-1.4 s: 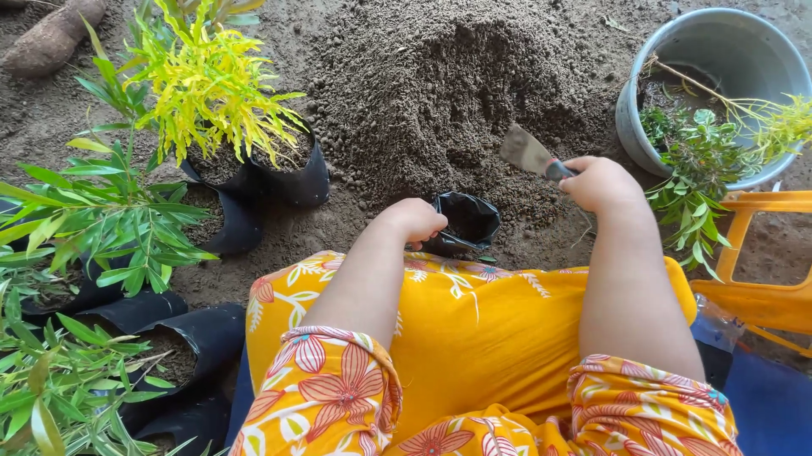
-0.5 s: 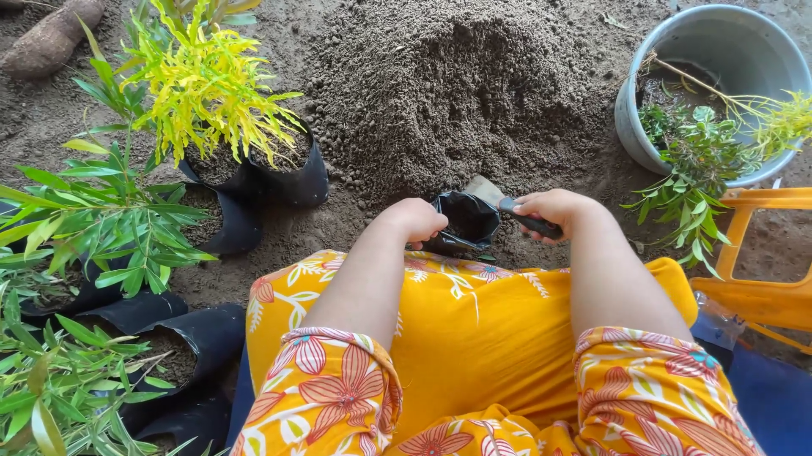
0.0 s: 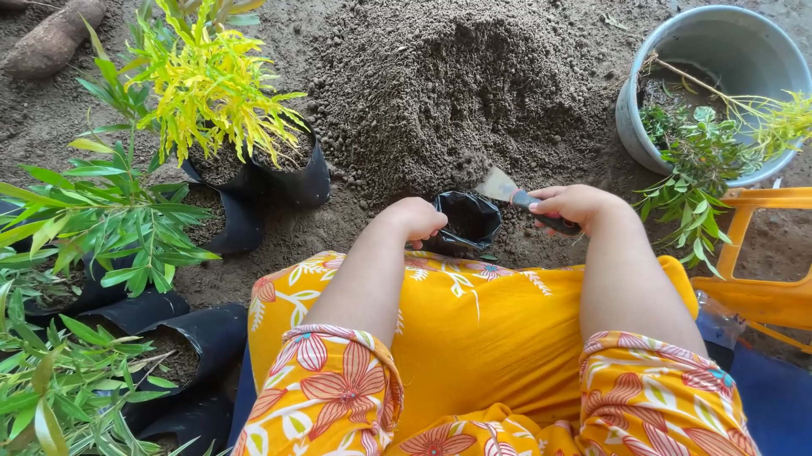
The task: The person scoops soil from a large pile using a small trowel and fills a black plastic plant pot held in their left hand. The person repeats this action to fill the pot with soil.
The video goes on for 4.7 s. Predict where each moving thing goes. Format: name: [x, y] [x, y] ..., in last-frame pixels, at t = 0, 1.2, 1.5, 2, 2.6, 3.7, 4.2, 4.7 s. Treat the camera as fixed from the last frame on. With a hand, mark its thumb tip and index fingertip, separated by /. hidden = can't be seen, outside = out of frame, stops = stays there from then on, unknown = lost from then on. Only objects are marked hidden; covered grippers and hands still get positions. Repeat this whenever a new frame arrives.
small metal trowel with dark handle: [518, 196] [499, 163] [505, 167] [517, 158] [526, 147] [559, 202] [528, 203] [540, 187]
right hand: [528, 209]/[526, 194] [527, 190]/[522, 170] [537, 185]/[528, 169] [540, 187]/[538, 168] [545, 178]/[545, 155] [587, 208]/[580, 198] [545, 212]/[540, 198] [567, 204]/[556, 185]

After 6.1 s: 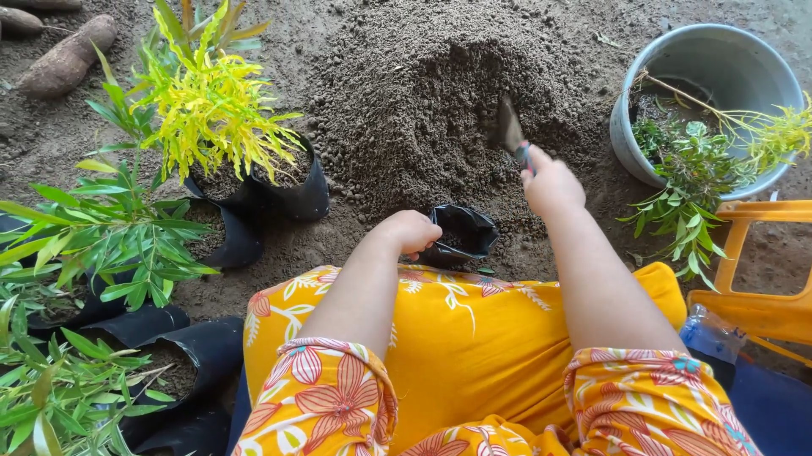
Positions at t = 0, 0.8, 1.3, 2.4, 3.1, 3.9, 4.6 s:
small metal trowel with dark handle: [515, 139] [514, 154] [507, 178] [456, 244] [460, 255] [506, 217] [521, 195]
small black plastic bag pot: [461, 237] [460, 237] [451, 249] [404, 284] [415, 290] [465, 246] [476, 240]
left hand: [436, 238]/[432, 248] [436, 238]/[432, 249] [426, 251]/[421, 262] [406, 280]/[404, 282] [413, 273]/[403, 278] [447, 257]/[438, 259] [455, 234]/[437, 238]
right hand: [527, 169]/[533, 146] [530, 177]/[533, 161] [532, 199]/[531, 193] [474, 263]/[474, 256] [471, 280]/[476, 264] [517, 239]/[525, 223] [531, 223]/[535, 198]

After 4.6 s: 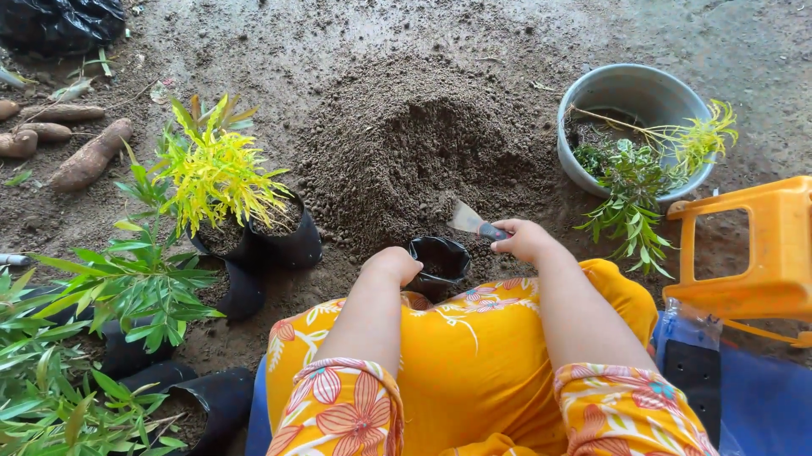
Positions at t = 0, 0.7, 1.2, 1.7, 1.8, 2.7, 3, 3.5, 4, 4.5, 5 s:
small metal trowel with dark handle: [478, 225] [483, 192] [478, 211] [473, 209] [469, 202] [473, 178] [480, 183] [500, 215] [490, 228] [472, 236] [493, 224]
small black plastic bag pot: [439, 266] [437, 261] [438, 262] [443, 257] [444, 256] [454, 252] [445, 251] [441, 259] stops
left hand: [418, 263]/[407, 270] [407, 261]/[405, 268] [417, 256]/[409, 265] [421, 251]/[420, 254] [423, 248]/[422, 251] [435, 241]/[437, 248] [420, 239]/[422, 249] [415, 248]/[413, 258] [414, 247]/[413, 256] [428, 270]/[420, 285] [422, 263]/[422, 274]
right hand: [490, 247]/[492, 227] [500, 224]/[500, 202] [489, 230]/[497, 214] [481, 235]/[489, 215] [481, 227]/[487, 209] [483, 205]/[491, 190] [490, 208]/[497, 195] [509, 231]/[516, 218] [500, 244]/[508, 230] [479, 252]/[486, 238] [509, 252]/[510, 225]

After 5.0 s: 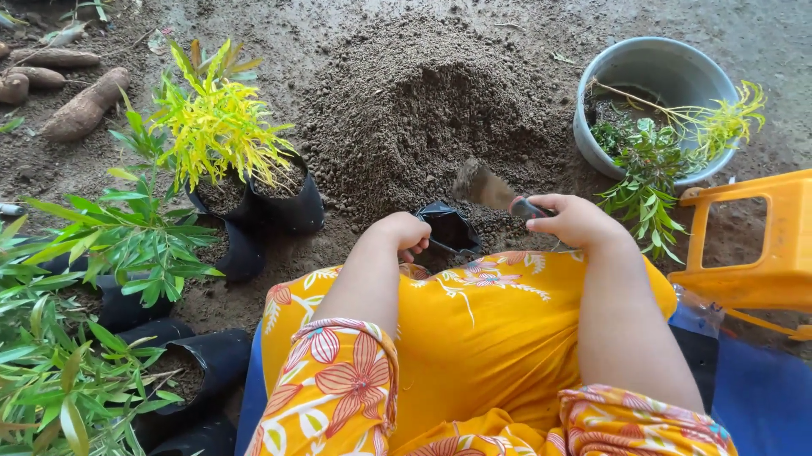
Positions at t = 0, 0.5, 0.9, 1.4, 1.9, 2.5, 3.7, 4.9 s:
small metal trowel with dark handle: [505, 199] [467, 192] [456, 194] [468, 195] [490, 174] [498, 175] [487, 198] hidden
left hand: [428, 236]/[428, 247] [439, 242]/[427, 260] [429, 244]/[425, 257] [426, 244]/[418, 254] [426, 243]/[419, 256] [441, 232]/[414, 240] [442, 230]/[416, 237] [449, 225]/[419, 242]
right hand: [520, 228]/[523, 201] [478, 230]/[484, 214] [473, 231]/[475, 218] [483, 230]/[483, 221] [492, 201]/[502, 189] [505, 195]/[512, 180] [500, 209]/[499, 188] [535, 199]/[538, 201]

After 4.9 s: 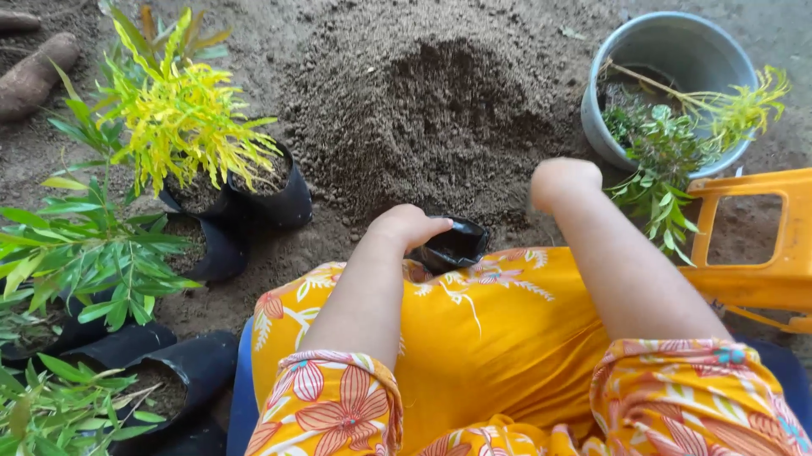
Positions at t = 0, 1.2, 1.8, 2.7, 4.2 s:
small metal trowel with dark handle: hidden [494, 154] [573, 182] [592, 140] [547, 223]
right hand: [546, 194]/[548, 194] [520, 146]/[533, 161] [598, 200]/[582, 186] [601, 174]/[604, 152] [555, 213]/[564, 217]

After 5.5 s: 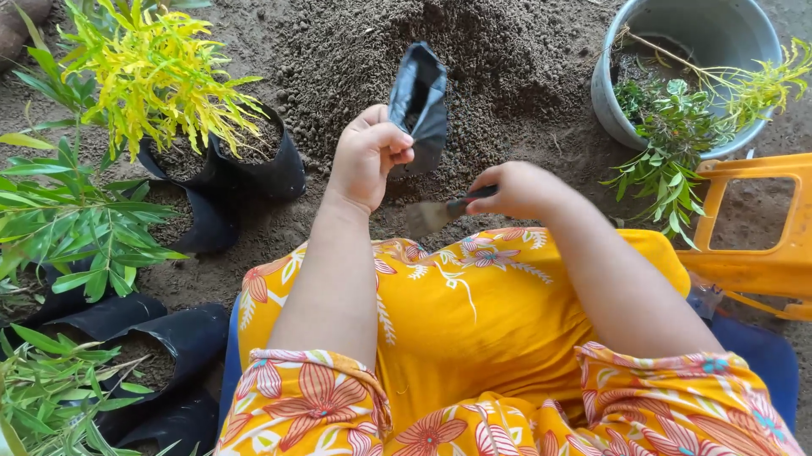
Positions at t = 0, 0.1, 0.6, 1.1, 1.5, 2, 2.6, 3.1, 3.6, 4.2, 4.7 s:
small metal trowel with dark handle: [450, 209] [447, 210] [471, 161] [451, 183] [472, 168] [478, 164] [472, 154] [495, 170] [523, 142] [494, 177] [494, 193]
small black plastic bag pot: [419, 108] [404, 110] [389, 104] [390, 114] [396, 115] [399, 118] [408, 124] [435, 156] [439, 213] [443, 211] [434, 220]
left hand: [410, 143]/[392, 140] [401, 136]/[382, 136] [386, 120]/[365, 130] [384, 123]/[367, 133] [392, 123]/[374, 131] [396, 127]/[379, 135] [401, 132]/[385, 136] [428, 162]/[414, 160] [411, 204]/[413, 200] [444, 240]/[442, 230] [434, 265]/[425, 256]
right hand: [477, 207]/[477, 191] [468, 206]/[470, 190] [489, 164]/[501, 151] [470, 177]/[477, 166] [488, 170]/[489, 149] [494, 157]/[496, 138] [489, 151]/[491, 130] [504, 168]/[502, 149] [534, 140]/[541, 120] [508, 179]/[513, 160] [500, 194]/[504, 180]

